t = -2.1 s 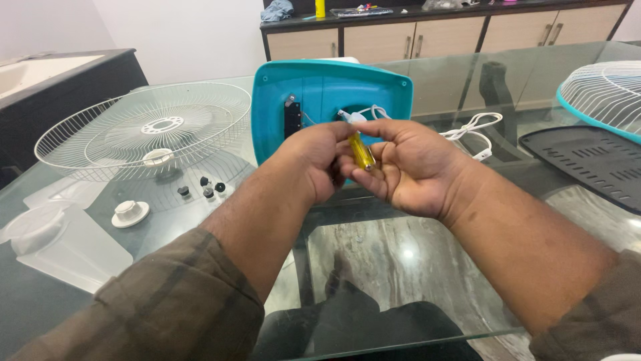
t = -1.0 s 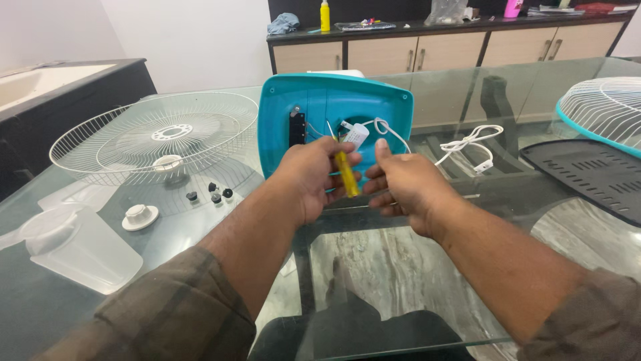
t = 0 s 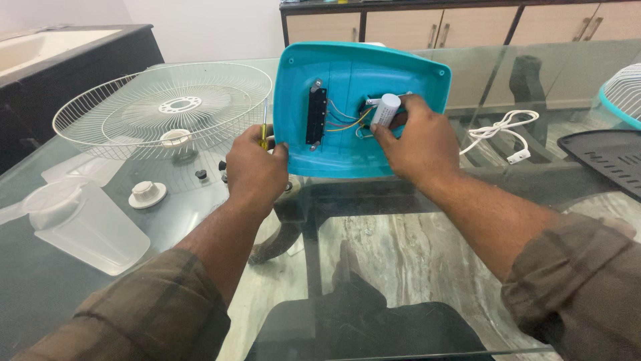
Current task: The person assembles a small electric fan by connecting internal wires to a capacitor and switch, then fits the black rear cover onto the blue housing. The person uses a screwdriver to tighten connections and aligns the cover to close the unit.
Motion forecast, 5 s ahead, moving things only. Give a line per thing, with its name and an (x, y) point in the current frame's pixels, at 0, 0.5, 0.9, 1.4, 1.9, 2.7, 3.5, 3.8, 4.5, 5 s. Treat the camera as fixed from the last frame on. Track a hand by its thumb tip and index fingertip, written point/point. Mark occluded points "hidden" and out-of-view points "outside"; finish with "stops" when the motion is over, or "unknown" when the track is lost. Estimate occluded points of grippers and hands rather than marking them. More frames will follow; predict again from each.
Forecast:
yellow-handled screwdriver: (264, 135) (262, 137) (322, 131) (374, 160) (376, 159) (380, 164) (364, 147) (375, 134) (370, 146) (375, 143)
left hand: (284, 144)/(277, 132) (286, 137)/(259, 123) (328, 148)/(336, 139) (382, 133)/(380, 133) (381, 128)/(375, 136) (383, 129)/(373, 139) (369, 110)/(371, 128) (354, 118)/(363, 132) (360, 144)/(368, 153) (364, 142)/(375, 150)
right hand: (375, 129)/(395, 108) (374, 135)/(389, 123) (377, 122)/(371, 144) (384, 129)/(366, 140) (380, 148)/(366, 130) (377, 142)/(372, 157) (358, 132)/(349, 145) (379, 118)/(362, 128) (364, 137)/(360, 153) (364, 135)/(367, 151)

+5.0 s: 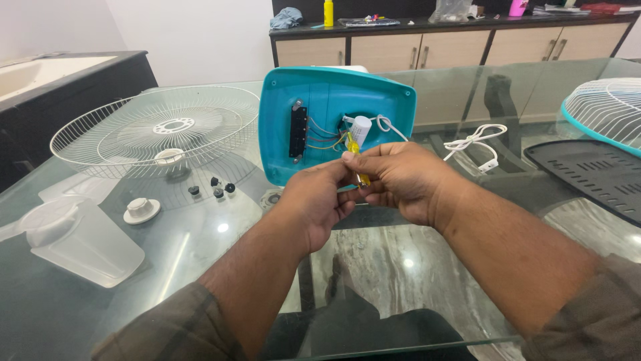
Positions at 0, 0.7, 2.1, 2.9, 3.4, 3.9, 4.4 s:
yellow-handled screwdriver: (357, 160) (353, 160) (349, 149) (349, 158) (353, 162) (349, 153) (348, 149)
left hand: (347, 160)/(358, 167) (339, 161)/(345, 174) (355, 155)/(360, 168) (343, 158)/(356, 164) (352, 144)/(359, 159) (338, 144)/(363, 152) (341, 145)/(358, 152)
right hand: (346, 154)/(350, 168) (345, 147)/(343, 161) (348, 133)/(343, 159) (350, 136)/(335, 152) (346, 129)/(343, 141) (353, 132)/(342, 146) (395, 119)/(415, 116)

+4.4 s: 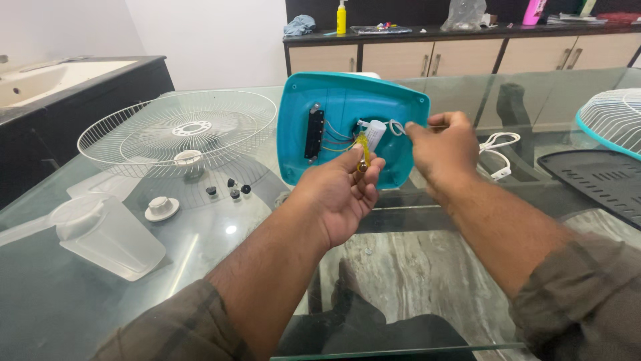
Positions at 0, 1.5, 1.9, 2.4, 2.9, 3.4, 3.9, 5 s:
yellow-handled screwdriver: (363, 152) (351, 152) (356, 140) (350, 140) (336, 151) (284, 192) (186, 191) (192, 210)
white power cord with plug: (491, 145) (491, 145) (491, 145) (491, 145) (491, 145) (468, 149) (462, 151) (484, 144)
left hand: (356, 148)/(373, 155) (345, 149)/(355, 160) (356, 147)/(368, 157) (358, 143)/(343, 150) (337, 163)/(328, 159) (284, 203)/(277, 197) (205, 218)/(212, 200) (237, 223)/(193, 206)
right hand: (409, 125)/(429, 122) (399, 179)/(410, 172) (400, 177)/(408, 165) (398, 179)/(404, 168) (399, 178)/(408, 169) (408, 173)/(421, 164) (409, 174)/(421, 173) (424, 157)/(427, 154)

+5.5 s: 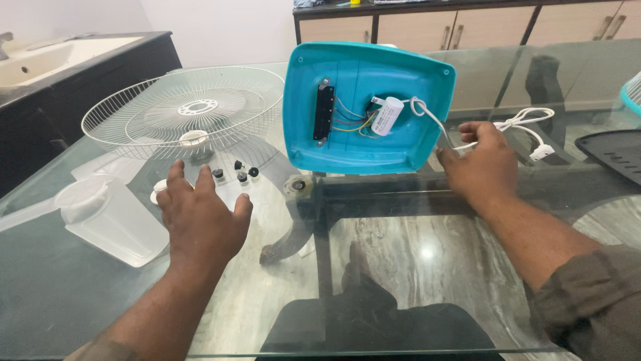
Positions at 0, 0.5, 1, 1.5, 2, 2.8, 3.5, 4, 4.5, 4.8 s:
black vented rear cover: (616, 154) (616, 154) (616, 154) outside (499, 228) (486, 188) (380, 131) (356, 118) stops
left hand: (246, 203)/(202, 171) (331, 189)/(311, 130) (454, 191)/(448, 135) (495, 209)/(482, 158) (428, 257)/(430, 207) (380, 168)/(380, 162) (298, 150)/(286, 151) (285, 149)/(275, 148) (292, 157)/(279, 121) (293, 156)/(277, 123)
right hand: (441, 154)/(464, 133) (448, 174)/(462, 155) (549, 194)/(573, 164) (559, 215)/(594, 221) (467, 188)/(469, 173) (541, 148)/(530, 174) (445, 133)/(460, 97) (407, 144)/(449, 96) (415, 148)/(455, 102) (411, 151)/(452, 96)

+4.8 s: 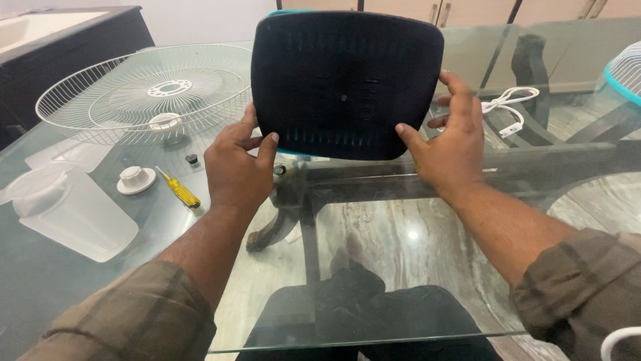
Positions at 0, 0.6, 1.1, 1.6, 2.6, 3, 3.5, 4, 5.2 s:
black vented rear cover: (345, 90) (355, 95) (364, 79) (358, 116) (350, 94) (338, 90) (340, 92) (349, 91) (361, 92)
left hand: (275, 137)/(256, 101) (284, 126)/(260, 117) (310, 147)/(297, 119) (317, 163)/(320, 160) (300, 135)/(293, 141) (268, 134)/(258, 111) (269, 135)/(258, 112) (281, 133)/(252, 95) (287, 136)/(265, 101)
right hand: (400, 132)/(444, 71) (418, 123)/(457, 68) (397, 133)/(412, 110) (426, 117)/(410, 88) (392, 153)/(391, 134) (407, 138)/(417, 115) (412, 131)/(419, 128) (415, 130)/(423, 124) (426, 120)/(429, 126)

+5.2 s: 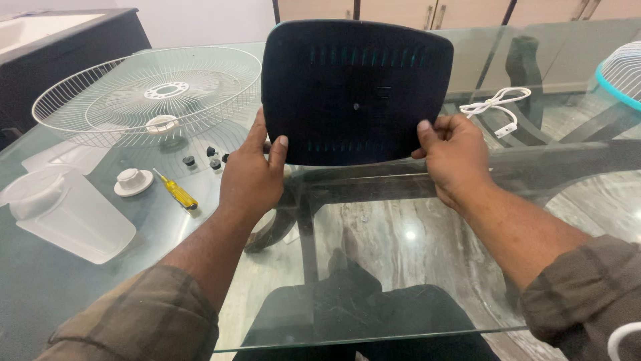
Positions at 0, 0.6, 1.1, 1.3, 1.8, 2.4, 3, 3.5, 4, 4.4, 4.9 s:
black vented rear cover: (356, 96) (355, 98) (345, 98) (335, 99) (331, 100) (336, 100) (350, 100) (353, 98) (349, 101) stops
blue fan housing: (313, 24) (313, 24) (313, 24) (313, 24) (313, 24) (313, 24) hidden hidden (263, 35) (272, 32) (270, 30)
left hand: (283, 140)/(260, 106) (284, 141)/(263, 106) (285, 139)/(264, 127) (275, 137)/(256, 130) (273, 140)/(252, 124) (278, 139)/(253, 122) (287, 144)/(264, 130) (270, 48)/(273, 84) (267, 58)/(275, 82) (262, 55)/(271, 89) (308, 47)/(278, 50)
right hand: (420, 123)/(423, 129) (424, 111)/(410, 131) (412, 116)/(401, 127) (418, 112)/(400, 129) (420, 108)/(423, 113) (436, 100)/(421, 117) (427, 102)/(407, 115) (430, 104)/(412, 117) (424, 105)/(410, 111) (419, 106)/(411, 113) (416, 107)/(409, 116)

